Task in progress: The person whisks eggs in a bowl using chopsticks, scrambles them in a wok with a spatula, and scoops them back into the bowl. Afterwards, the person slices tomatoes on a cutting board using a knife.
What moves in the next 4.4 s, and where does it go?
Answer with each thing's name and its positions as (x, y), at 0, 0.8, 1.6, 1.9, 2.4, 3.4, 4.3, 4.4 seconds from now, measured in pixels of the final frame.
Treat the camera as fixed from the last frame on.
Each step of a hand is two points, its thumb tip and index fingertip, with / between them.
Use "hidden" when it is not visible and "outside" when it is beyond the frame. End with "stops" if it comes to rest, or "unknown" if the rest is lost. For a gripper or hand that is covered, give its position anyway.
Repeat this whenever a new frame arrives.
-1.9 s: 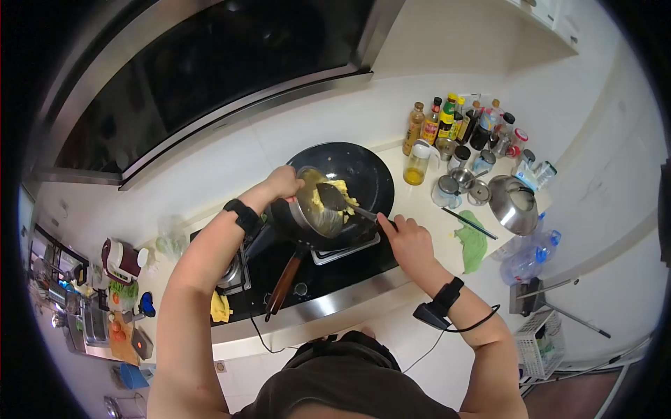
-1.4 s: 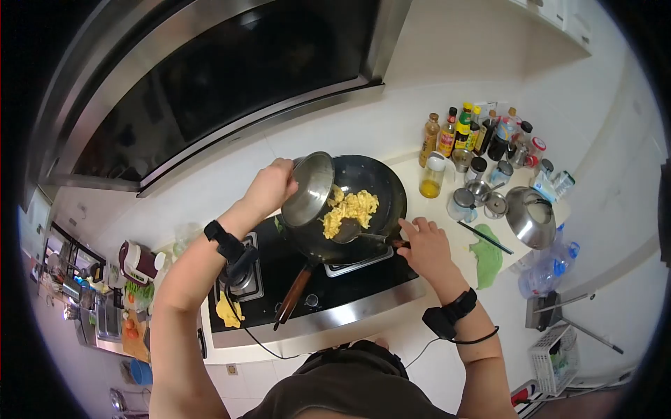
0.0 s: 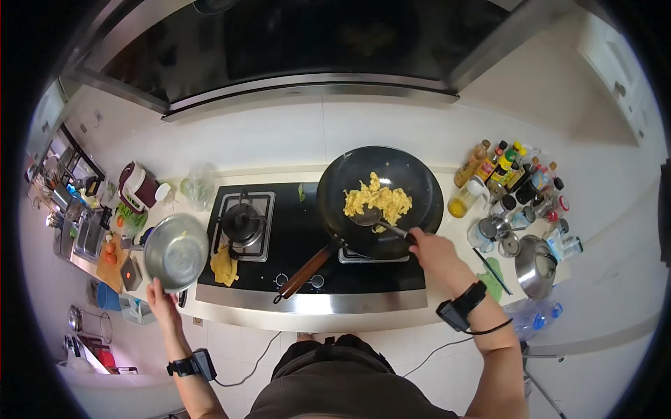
steel bowl: (176, 252) (143, 286) (192, 240) (211, 243) (206, 254) (227, 248) (229, 236) (232, 233)
metal spatula: (388, 226) (364, 208) (379, 206) (370, 200) (394, 223) (394, 214) (393, 229) (375, 215)
scrambled eggs: (377, 201) (334, 192) (341, 195) (345, 197) (348, 205) (355, 184) (344, 193) (348, 190)
left hand: (153, 278)/(159, 288) (139, 308)/(143, 312) (171, 257)/(172, 266) (185, 255)/(186, 264) (182, 270)/(183, 277) (198, 262)/(198, 271) (198, 248)/(199, 259) (201, 245)/(202, 255)
right hand: (416, 250)/(416, 235) (389, 219)/(389, 207) (409, 210)/(405, 199) (400, 202)/(396, 193) (421, 217)/(416, 208) (425, 222)/(422, 212) (427, 237)/(424, 228) (399, 237)/(401, 224)

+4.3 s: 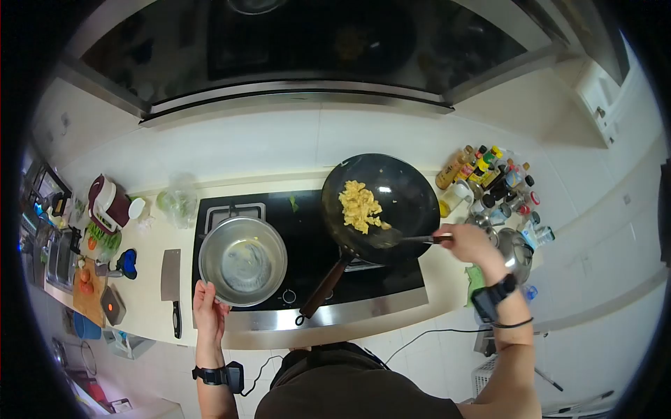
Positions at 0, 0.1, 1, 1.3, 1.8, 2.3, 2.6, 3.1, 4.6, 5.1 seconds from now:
steel bowl: (242, 262) (247, 257) (355, 214) (358, 222) (302, 222) (289, 226) (294, 220) (339, 215) (266, 239) (268, 237)
metal spatula: (411, 239) (389, 225) (416, 234) (437, 203) (410, 199) (414, 235) (390, 206) (410, 223) (411, 196) (434, 185)
scrambled eggs: (361, 206) (360, 202) (368, 215) (357, 232) (308, 232) (296, 235) (300, 229) (342, 219) (271, 248) (272, 245)
left hand: (209, 280)/(211, 291) (212, 276)/(214, 287) (320, 209)/(314, 222) (326, 219)/(321, 230) (262, 229)/(257, 242) (249, 237)/(244, 248) (255, 228)/(250, 239) (305, 214)/(298, 226) (237, 252)/(235, 264) (240, 250)/(238, 262)
right hand: (444, 244)/(439, 235) (414, 244)/(414, 232) (465, 262)/(456, 242) (487, 239)/(476, 219) (442, 211)/(431, 201) (448, 236)/(441, 228) (415, 227)/(412, 214) (464, 246)/(454, 227) (440, 197)/(433, 194) (459, 182)/(450, 180)

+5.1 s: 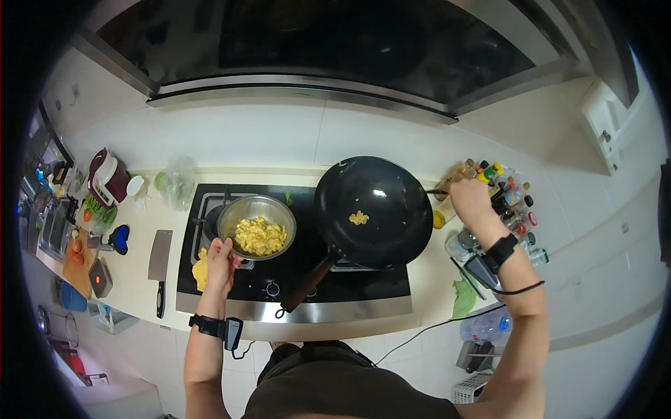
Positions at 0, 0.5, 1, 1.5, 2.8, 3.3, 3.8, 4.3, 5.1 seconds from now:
steel bowl: (257, 227) (265, 221) (273, 216) (267, 217) (194, 275) (119, 277) (131, 258) (131, 244) (131, 244)
metal spatula: (428, 193) (418, 222) (356, 187) (403, 226) (247, 277) (160, 283) (146, 265) (142, 250) (142, 250)
scrambled eggs: (260, 236) (266, 231) (274, 224) (270, 225) (203, 283) (124, 283) (136, 266) (136, 253) (136, 253)
left hand: (229, 237)/(225, 248) (238, 227)/(234, 237) (247, 220)/(242, 229) (239, 222)/(234, 232) (169, 300)/(171, 310) (103, 297)/(105, 305) (116, 275)/(120, 279) (94, 320)/(98, 320) (62, 322)/(65, 321)
right hand: (453, 193)/(445, 190) (455, 219)/(446, 212) (407, 197)/(396, 183) (438, 227)/(431, 218) (297, 323)/(287, 319) (166, 330)/(165, 322) (144, 287)/(142, 275) (118, 306)/(117, 297) (73, 302)/(75, 297)

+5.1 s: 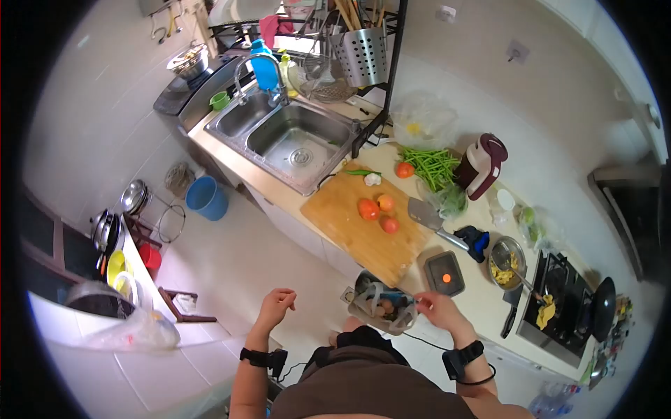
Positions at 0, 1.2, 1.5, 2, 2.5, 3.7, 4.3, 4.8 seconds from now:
black-handled cleaver: (513, 301) (513, 301) (514, 298) (510, 316) (476, 305) (367, 201) (357, 191) (352, 185)
red and yellow tomato: (368, 208) (372, 212) (364, 209) (363, 202) (306, 157) (338, 194) (349, 204) (351, 204)
left hand: (296, 298)/(295, 292) (371, 217)/(385, 199) (374, 190)/(373, 200) (374, 183)/(378, 195) (312, 149)/(316, 150) (338, 187)/(343, 185) (349, 198)/(345, 189) (347, 196)/(343, 189)
right hand: (421, 304)/(421, 295) (493, 323)/(503, 326) (507, 315)/(514, 320) (496, 342)/(497, 345) (436, 344)/(446, 345) (358, 225)/(360, 234) (358, 220)/(363, 223) (350, 211)/(355, 213)

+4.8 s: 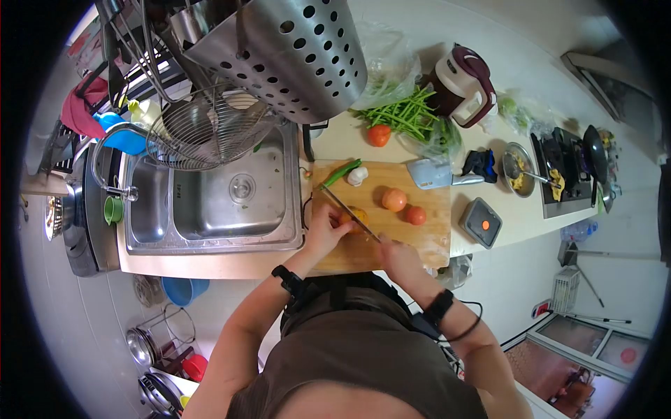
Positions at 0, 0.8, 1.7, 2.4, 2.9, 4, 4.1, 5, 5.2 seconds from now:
black-handled cleaver: (353, 215) (368, 232) (338, 215) (341, 214) (340, 220) (336, 228) (336, 231) (336, 232) (341, 233)
left hand: (353, 225)/(338, 217) (339, 242)/(343, 230) (336, 239)/(336, 222) (336, 244)/(336, 226) (334, 245)/(333, 227) (332, 244)/(331, 233) (332, 244)/(331, 233) (326, 241)/(322, 237) (321, 235)/(317, 230)
right hand: (379, 248)/(384, 245) (392, 263)/(398, 261) (366, 240)/(368, 232) (371, 245)/(374, 237) (369, 250)/(374, 240) (365, 258)/(369, 251) (361, 259)/(365, 251) (361, 256)/(367, 249) (367, 260)/(371, 250)

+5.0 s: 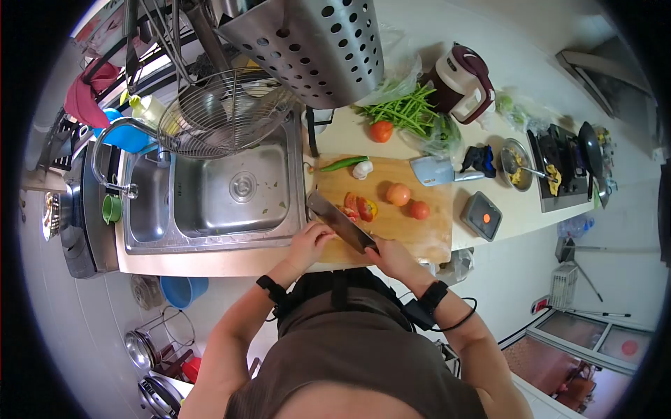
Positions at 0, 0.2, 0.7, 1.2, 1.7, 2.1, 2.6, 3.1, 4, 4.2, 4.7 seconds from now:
black-handled cleaver: (343, 224) (348, 225) (373, 218) (373, 221) (353, 229) (355, 230) (350, 245) (361, 234) (408, 213) (372, 223) (338, 223)
red and yellow tomato: (356, 212) (359, 212) (344, 219) (350, 217) (359, 211) (359, 209) (359, 209) (359, 209) (367, 213) (340, 229) (337, 233)
left hand: (332, 234)/(328, 230) (327, 229)/(324, 223) (325, 219)/(326, 206) (332, 217)/(334, 210) (333, 248)/(337, 244) (332, 250)/(338, 241) (333, 253)/(339, 248) (307, 214)/(306, 211) (367, 218)/(364, 203) (334, 235)/(326, 228) (335, 235)/(328, 234)
right hand: (368, 248)/(373, 242) (374, 253)/(377, 243) (392, 250)/(393, 243) (394, 254)/(395, 247) (380, 258)/(382, 253) (382, 258)/(387, 255) (385, 271)/(387, 264) (384, 260)/(388, 255) (421, 250)/(422, 243) (397, 257)/(400, 252) (365, 250)/(370, 244)

